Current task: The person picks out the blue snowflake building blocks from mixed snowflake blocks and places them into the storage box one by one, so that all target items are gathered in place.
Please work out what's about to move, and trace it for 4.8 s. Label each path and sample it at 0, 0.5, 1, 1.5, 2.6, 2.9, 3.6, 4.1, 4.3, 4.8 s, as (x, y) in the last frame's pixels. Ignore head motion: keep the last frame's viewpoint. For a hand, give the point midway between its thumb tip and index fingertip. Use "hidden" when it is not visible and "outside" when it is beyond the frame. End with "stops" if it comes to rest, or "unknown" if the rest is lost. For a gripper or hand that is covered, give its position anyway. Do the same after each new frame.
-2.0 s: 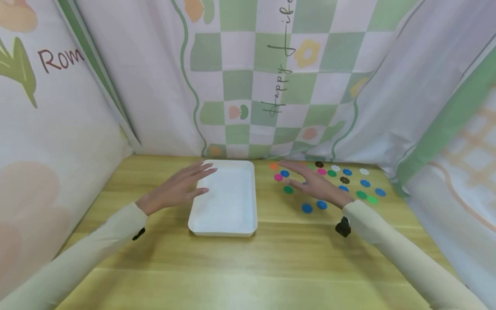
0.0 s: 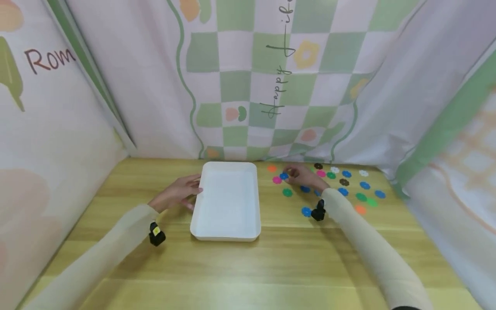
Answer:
blue snowflake block: (284, 176) (287, 174) (284, 171) (256, 172) (219, 179) stops
right hand: (294, 177) (297, 174) (297, 167) (270, 171) (232, 177) (230, 178) (265, 156) (292, 162) (299, 167) (316, 181)

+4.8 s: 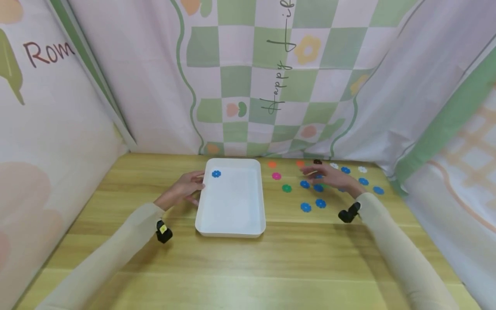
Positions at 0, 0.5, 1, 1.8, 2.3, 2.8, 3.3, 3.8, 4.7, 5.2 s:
blue snowflake block: (305, 184) (305, 184) (305, 184) (298, 175) (265, 172) (231, 178) (217, 184) stops
right hand: (315, 177) (314, 184) (315, 185) (310, 172) (280, 170) (247, 176) (231, 180) (230, 180) (260, 164) (291, 167)

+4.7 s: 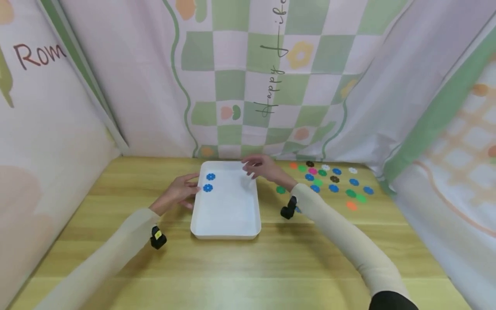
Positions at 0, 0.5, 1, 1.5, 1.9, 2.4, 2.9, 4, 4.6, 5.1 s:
blue snowflake block: (298, 210) (298, 210) (298, 210) (298, 210) (298, 205) (298, 204) (291, 194) (224, 186) (206, 199) (206, 199)
right hand: (254, 165) (284, 168) (304, 189) (308, 204) (308, 205) (306, 206) (298, 197) (237, 183) (219, 197) (232, 184)

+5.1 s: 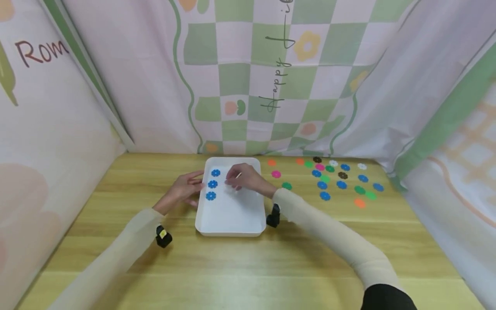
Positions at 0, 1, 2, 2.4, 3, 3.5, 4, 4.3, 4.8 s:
blue snowflake block: (325, 196) (325, 196) (325, 196) (325, 195) (282, 181) (236, 189) (213, 206) (209, 207) (209, 207)
right hand: (237, 181) (312, 177) (336, 197) (336, 195) (294, 178) (250, 186) (226, 201) (222, 203) (222, 202)

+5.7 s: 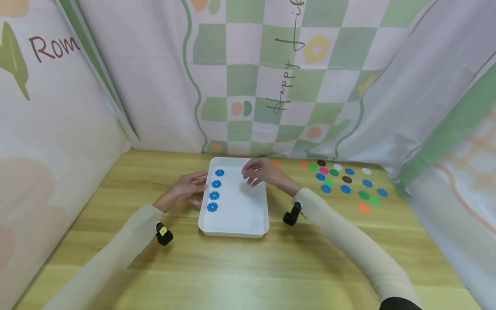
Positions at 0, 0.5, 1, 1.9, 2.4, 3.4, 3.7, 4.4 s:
blue snowflake block: (325, 189) (325, 189) (325, 189) (324, 191) (324, 191) (282, 182) (262, 184) (218, 215)
right hand: (254, 173) (288, 166) (325, 172) (335, 191) (336, 191) (295, 178) (275, 180) (232, 209)

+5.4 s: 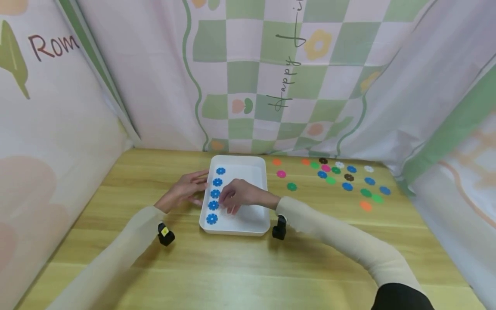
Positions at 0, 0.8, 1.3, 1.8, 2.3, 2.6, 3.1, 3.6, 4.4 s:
blue snowflake block: (322, 175) (322, 175) (322, 175) (322, 175) (322, 175) (322, 175) (321, 174) (321, 172) (303, 173)
right hand: (231, 205) (266, 175) (297, 164) (324, 161) (338, 164) (334, 171) (330, 173) (329, 173) (314, 169)

